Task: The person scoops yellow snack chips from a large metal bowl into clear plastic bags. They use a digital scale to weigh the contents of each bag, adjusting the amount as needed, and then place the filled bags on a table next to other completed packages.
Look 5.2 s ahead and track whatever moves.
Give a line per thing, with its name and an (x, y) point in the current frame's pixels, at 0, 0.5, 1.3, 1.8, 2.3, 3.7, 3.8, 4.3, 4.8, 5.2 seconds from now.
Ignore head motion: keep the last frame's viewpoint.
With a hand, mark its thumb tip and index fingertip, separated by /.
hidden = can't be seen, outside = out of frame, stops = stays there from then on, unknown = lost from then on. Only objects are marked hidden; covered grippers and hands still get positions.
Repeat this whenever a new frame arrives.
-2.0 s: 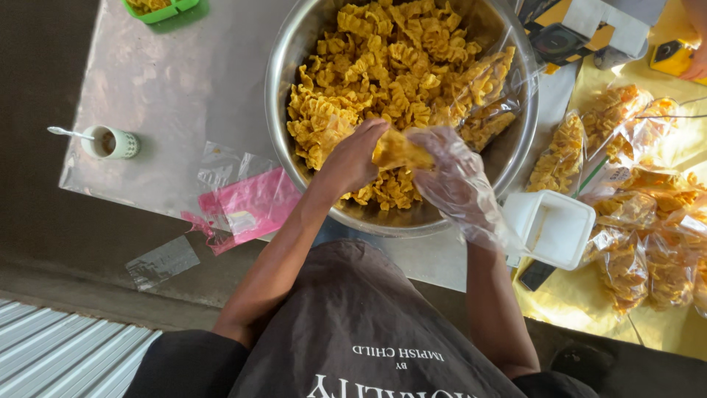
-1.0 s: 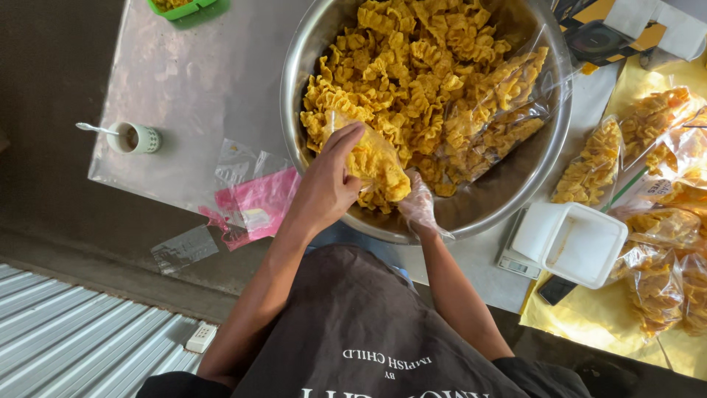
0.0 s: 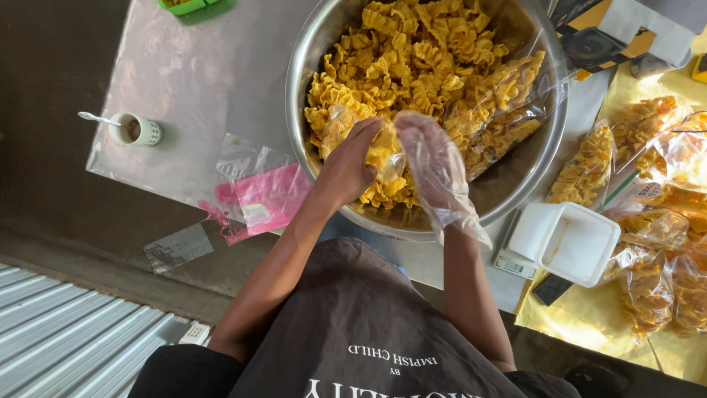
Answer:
clear bag of yellow chips: (370, 146) (370, 141) (358, 146) (351, 148) (368, 148) (390, 164) (390, 162) outside outside (671, 226)
left hand: (369, 170)/(378, 122) (338, 166)/(346, 114) (332, 174)/(345, 119) (328, 176)/(340, 121) (352, 176)/(360, 122) (350, 174)/(359, 119) (352, 178)/(370, 127) (563, 224)/(610, 176) (643, 223)/(677, 189) (572, 211)/(603, 182)
right hand: (405, 132)/(405, 124) (386, 187)/(410, 168) (358, 199)/(358, 184) (343, 184)/(342, 160) (411, 178)/(407, 164) (437, 164)/(437, 160) (424, 187)/(427, 185) (463, 230)/(461, 224) (503, 291)/(499, 289) (518, 282)/(514, 279)

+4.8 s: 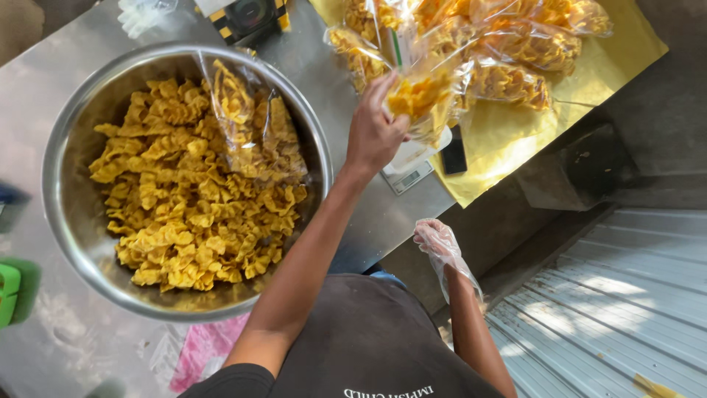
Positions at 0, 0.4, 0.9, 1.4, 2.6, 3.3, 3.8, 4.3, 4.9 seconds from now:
clear bag of yellow chips: (420, 97) (404, 110) (394, 128) (394, 128) (394, 128) (394, 128) (423, 116) outside outside
left hand: (400, 118)/(394, 70) (386, 132)/(375, 96) (305, 212)/(285, 192) (284, 259)/(274, 249) (275, 252)/(270, 244) (298, 137)/(292, 126) (418, 147)/(408, 128) outside (449, 7)/(446, 10)
right hand: (418, 227)/(417, 225) (427, 205)/(425, 204) (406, 215)/(406, 214) (358, 220)/(361, 213) (419, 106)/(427, 106) (362, 219)/(363, 202) (405, 224)/(409, 213) (436, 220)/(438, 214) (440, 207)/(438, 209)

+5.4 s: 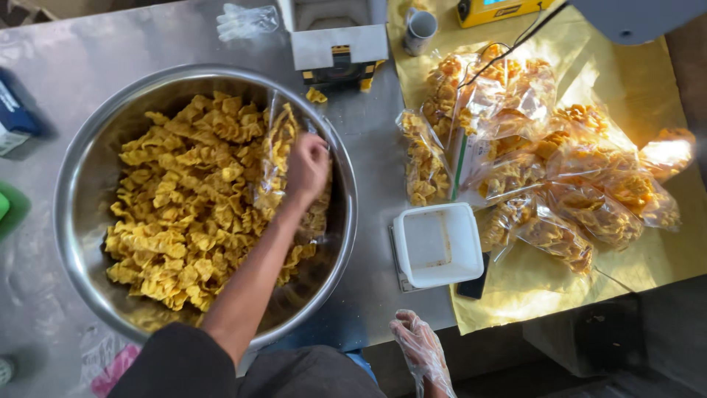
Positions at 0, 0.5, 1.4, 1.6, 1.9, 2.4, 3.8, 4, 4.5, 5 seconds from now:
clear bag of yellow chips: (279, 149) (302, 156) (429, 224) (422, 218) (419, 221) (419, 221) (430, 199) (460, 145) (405, 74) (402, 99)
left hand: (322, 145)/(321, 141) (284, 149)/(288, 151) (410, 216)/(411, 217) (401, 224)/(394, 211) (381, 227)/(365, 201) (306, 272)/(307, 266) (427, 190)/(427, 189) (439, 138)/(439, 128) (423, 80)/(428, 79) (344, 141)/(322, 129)
right hand: (394, 324)/(401, 315) (391, 322)/(399, 311) (407, 359)/(413, 350) (409, 356)/(415, 347) (410, 351)/(417, 341) (400, 351)/(409, 340) (392, 331)/(399, 326) (401, 334)/(407, 330) (399, 343)/(403, 340) (401, 349)/(405, 346)

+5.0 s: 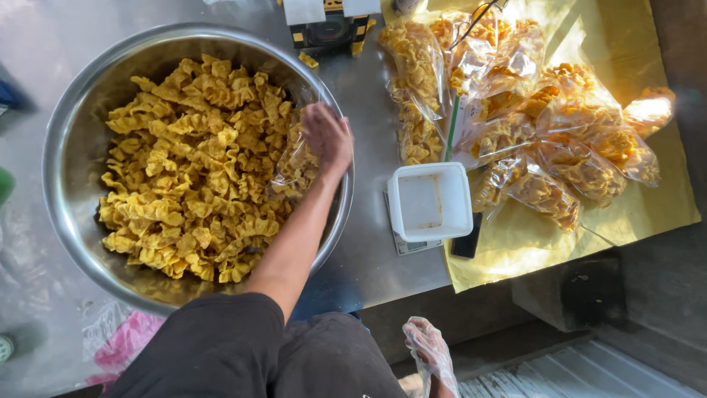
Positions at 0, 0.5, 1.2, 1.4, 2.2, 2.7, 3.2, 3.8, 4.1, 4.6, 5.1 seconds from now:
clear bag of yellow chips: (298, 160) (310, 157) (343, 79) (425, 118) (419, 196) (419, 178) (419, 178) (419, 178) (419, 178) (447, 154) (378, 64)
left hand: (345, 116)/(322, 103) (329, 128)/(318, 111) (344, 114)/(343, 119) (387, 114)/(392, 124) (391, 203)/(385, 189) (316, 232)/(307, 211) (197, 287)/(198, 281) (243, 246)/(244, 238) (387, 203)/(380, 172) (436, 119)/(438, 122) (406, 46)/(409, 44)
right hand: (406, 327)/(408, 324) (403, 319)/(407, 314) (409, 330)/(409, 325) (412, 330)/(412, 327) (418, 331)/(419, 332) (390, 300)/(395, 293) (254, 237)/(256, 212) (262, 241)/(261, 222) (356, 261)/(354, 252) (420, 307)/(418, 306) (414, 300)/(412, 298)

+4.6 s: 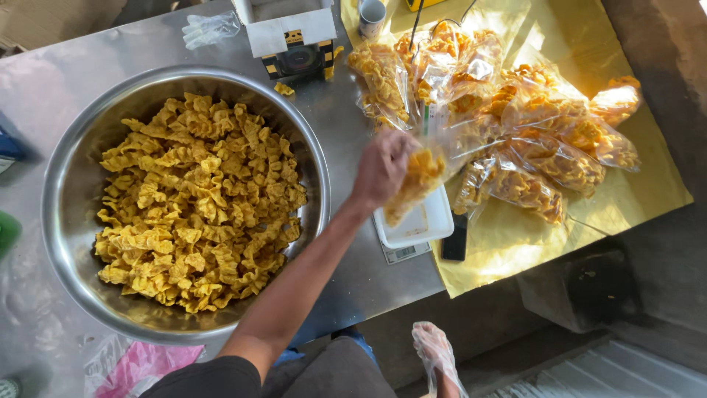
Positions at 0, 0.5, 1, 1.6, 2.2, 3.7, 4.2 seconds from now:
clear bag of yellow chips: (420, 177) (357, 93) (352, 71) stops
clear plastic bag: hidden hidden hidden (138, 286) (139, 284) (198, 204) (181, 220)
left hand: (409, 144)/(412, 146) (384, 74)/(387, 72) (270, 233)/(271, 228) (148, 301)/(131, 305) (120, 296)/(117, 296) (223, 222)/(230, 192) (208, 220)/(204, 179)
right hand: (415, 330)/(414, 328) (409, 322)/(407, 320) (396, 302)/(394, 298) (257, 295)/(251, 280) (260, 260)/(251, 237) (239, 206)/(256, 181) (218, 221)/(209, 207)

